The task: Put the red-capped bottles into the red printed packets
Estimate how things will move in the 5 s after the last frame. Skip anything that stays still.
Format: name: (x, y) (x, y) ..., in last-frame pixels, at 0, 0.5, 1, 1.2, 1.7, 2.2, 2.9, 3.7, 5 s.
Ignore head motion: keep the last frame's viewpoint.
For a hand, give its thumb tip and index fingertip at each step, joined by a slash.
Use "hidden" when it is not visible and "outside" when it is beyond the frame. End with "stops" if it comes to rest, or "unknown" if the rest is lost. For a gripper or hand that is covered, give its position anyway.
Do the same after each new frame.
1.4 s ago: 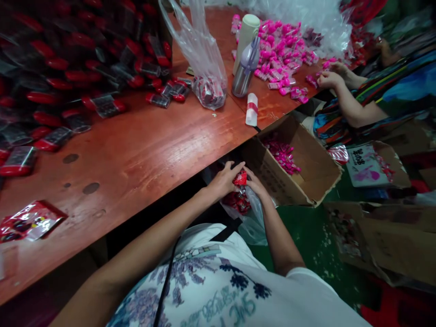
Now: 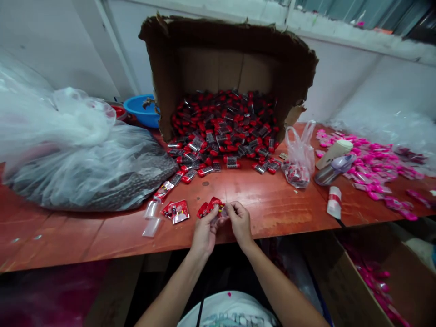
red printed packet: (218, 208) (204, 206) (205, 208) (205, 209) (206, 207) (213, 204) (221, 208) (254, 206) (258, 205)
red printed packet: (204, 211) (193, 206) (193, 207) (193, 207) (193, 209) (199, 208) (206, 210) (211, 215) (194, 207)
red-capped bottle: hidden (230, 169) (233, 199) (229, 207) (223, 216) (229, 215) (229, 216) (256, 209) (258, 207)
left hand: (220, 208)/(217, 205) (204, 202)/(202, 201) (203, 203)/(203, 203) (202, 203)/(202, 203) (208, 203)/(205, 205) (223, 212)/(218, 210) (226, 216)/(221, 212) (214, 208)/(216, 205) (194, 202)/(193, 204)
right hand: (227, 204)/(225, 210) (224, 172)/(228, 168) (232, 203)/(229, 192) (228, 213)/(229, 197) (223, 224)/(222, 209) (227, 221)/(230, 211) (226, 227)/(229, 206) (246, 211)/(247, 203) (221, 215)/(216, 211)

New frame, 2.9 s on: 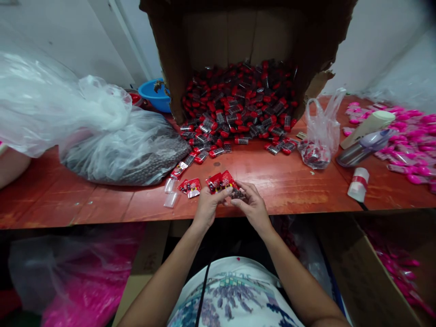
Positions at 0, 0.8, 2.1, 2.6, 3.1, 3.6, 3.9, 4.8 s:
red printed packet: (228, 183) (262, 184) (266, 183) stops
red printed packet: (214, 184) (219, 190) (204, 183) (206, 183) (209, 184) (210, 184) (210, 184) (218, 188)
red-capped bottle: (236, 191) (264, 186) stops
left hand: (232, 190)/(228, 187) (222, 184)/(224, 181) (204, 179)/(203, 180) (209, 179)/(207, 179) (224, 188)/(218, 180) (224, 189)/(216, 178) (224, 189)/(216, 181) (223, 190)/(219, 184)
right hand: (233, 200)/(236, 182) (253, 188)/(255, 180) (228, 190)/(224, 186) (228, 194)/(224, 187) (232, 196)/(227, 186) (233, 197)/(228, 187) (232, 201)/(228, 190) (229, 201)/(228, 186)

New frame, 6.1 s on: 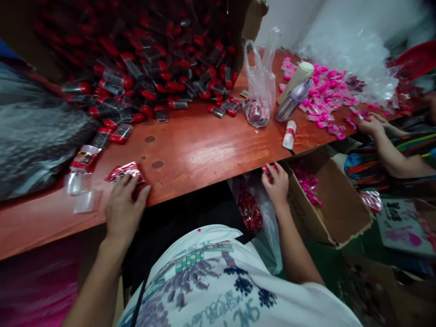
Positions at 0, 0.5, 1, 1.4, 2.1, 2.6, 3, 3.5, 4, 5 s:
stack of red printed packets: (126, 174) (126, 174) (155, 180) (153, 181) (176, 195) (168, 189) (153, 182) hidden hidden (158, 179)
bunch of red-capped bottles: hidden hidden hidden hidden hidden hidden hidden (146, 69) (165, 107) (179, 145)
left hand: (155, 188)/(149, 177) (130, 209)/(128, 195) (129, 200)/(127, 189) (137, 195)/(123, 179) (144, 189)/(149, 181) (153, 199)/(160, 176) (143, 185)/(152, 179) unknown
right hand: (265, 177)/(266, 168) (192, 179)/(186, 174) (145, 186)/(144, 177) (147, 187)/(143, 182) (147, 201)/(146, 200) (155, 194)/(139, 193) (143, 168)/(130, 145) (113, 67)/(120, 49) (149, 117)/(148, 98) (176, 172)/(174, 167)

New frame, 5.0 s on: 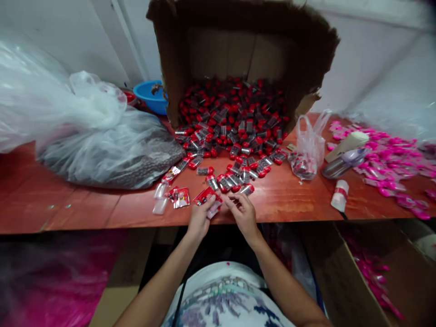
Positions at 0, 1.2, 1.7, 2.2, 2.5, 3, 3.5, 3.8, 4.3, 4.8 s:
stack of red printed packets: (206, 200) (210, 212) (206, 213) (206, 211) (205, 208) (204, 208) (211, 210) stops
red-capped bottle: (246, 191) (246, 191) (244, 202) (236, 217) (232, 221) (235, 220) (238, 217) (239, 218) (239, 217) (235, 213)
red printed packet: hidden (222, 210) (213, 218) (215, 217) (217, 211) (221, 211) (223, 207) (223, 206) (222, 208) (223, 204)
left hand: (217, 197)/(215, 194) (223, 210)/(219, 209) (217, 205)/(215, 207) (220, 205)/(217, 207) (219, 205)/(217, 205) (218, 206)/(215, 204) (231, 217)/(225, 210) (230, 217)/(227, 211) (231, 218)/(228, 212) (229, 213)/(226, 208)
right hand: (231, 200)/(230, 195) (239, 204)/(234, 197) (243, 207)/(240, 200) (233, 222)/(233, 207) (234, 226)/(230, 211) (233, 224)/(231, 210) (234, 221)/(233, 210) (235, 222)/(237, 213) (235, 221)/(236, 212) (235, 218)/(237, 210)

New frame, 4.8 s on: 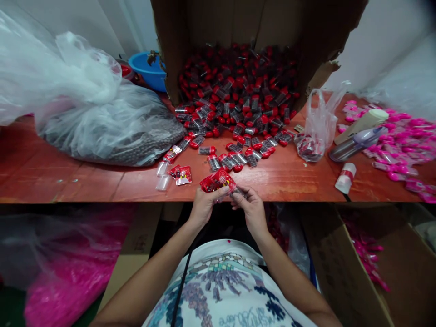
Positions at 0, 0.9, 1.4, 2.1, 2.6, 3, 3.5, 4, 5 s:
stack of red printed packets: (210, 184) (207, 185) (218, 190) (207, 185) (200, 183) (200, 184) (196, 184) (202, 182) (197, 176)
red-capped bottle: (236, 190) (232, 189) (237, 191) (272, 178) stops
red printed packet: (223, 181) (223, 182) (232, 187) (270, 177) stops
red-capped bottle: hidden hidden hidden (224, 162) (224, 162) (224, 162) (226, 171) (223, 180) (224, 185)
red printed packet: hidden hidden hidden hidden (209, 188) (202, 188) (199, 187) (207, 184) (209, 180)
left hand: (229, 188)/(226, 184) (227, 189)/(223, 187) (234, 195)/(232, 189) (219, 187)/(215, 183) (211, 181)/(209, 178) (202, 176)/(200, 173) (197, 174)/(196, 173) (205, 174)/(204, 172) (213, 175)/(206, 173)
right hand: (235, 194)/(237, 187) (234, 199)/(235, 184) (234, 197)/(234, 186) (219, 189)/(215, 179) (224, 174)/(218, 166) (229, 168)/(227, 161) (224, 178)/(223, 168) (225, 189)/(222, 179) (224, 192)/(225, 180)

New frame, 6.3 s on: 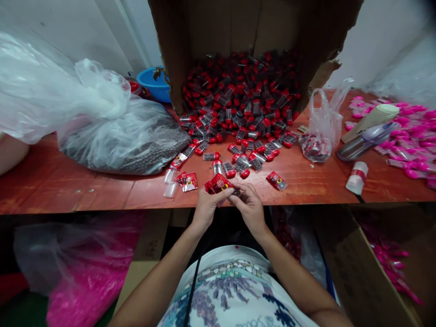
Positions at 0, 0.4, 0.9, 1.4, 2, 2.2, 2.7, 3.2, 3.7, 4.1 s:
stack of red printed packets: (213, 186) (219, 191) (223, 195) (207, 192) (207, 196) (208, 196) (201, 187) (201, 186) (203, 188) (207, 187)
red-capped bottle: (236, 190) (239, 189) (271, 182) stops
red printed packet: (222, 183) (231, 186) (269, 180) stops
red-capped bottle: (229, 170) (229, 170) (229, 170) (227, 169) (221, 188) (227, 189) (225, 192) (227, 194) (229, 196) (232, 198)
red printed packet: hidden hidden (229, 201) (213, 196) (208, 199) (209, 197) (212, 193) (215, 189) (216, 188) (219, 186)
left hand: (232, 189)/(227, 189) (232, 191)/(231, 186) (230, 191)/(228, 189) (214, 185)/(212, 185) (207, 183)/(206, 183) (209, 181)/(207, 182) (214, 181)/(210, 183) (219, 185)/(214, 183) (226, 195)/(217, 179) (229, 194)/(225, 185)
right hand: (233, 196)/(233, 185) (240, 193)/(240, 184) (241, 191)/(240, 183) (231, 179)/(223, 172) (228, 190)/(223, 186) (233, 192)/(229, 187) (233, 195)/(228, 191) (234, 197)/(230, 189) (235, 200)/(231, 193) (237, 198)/(231, 193)

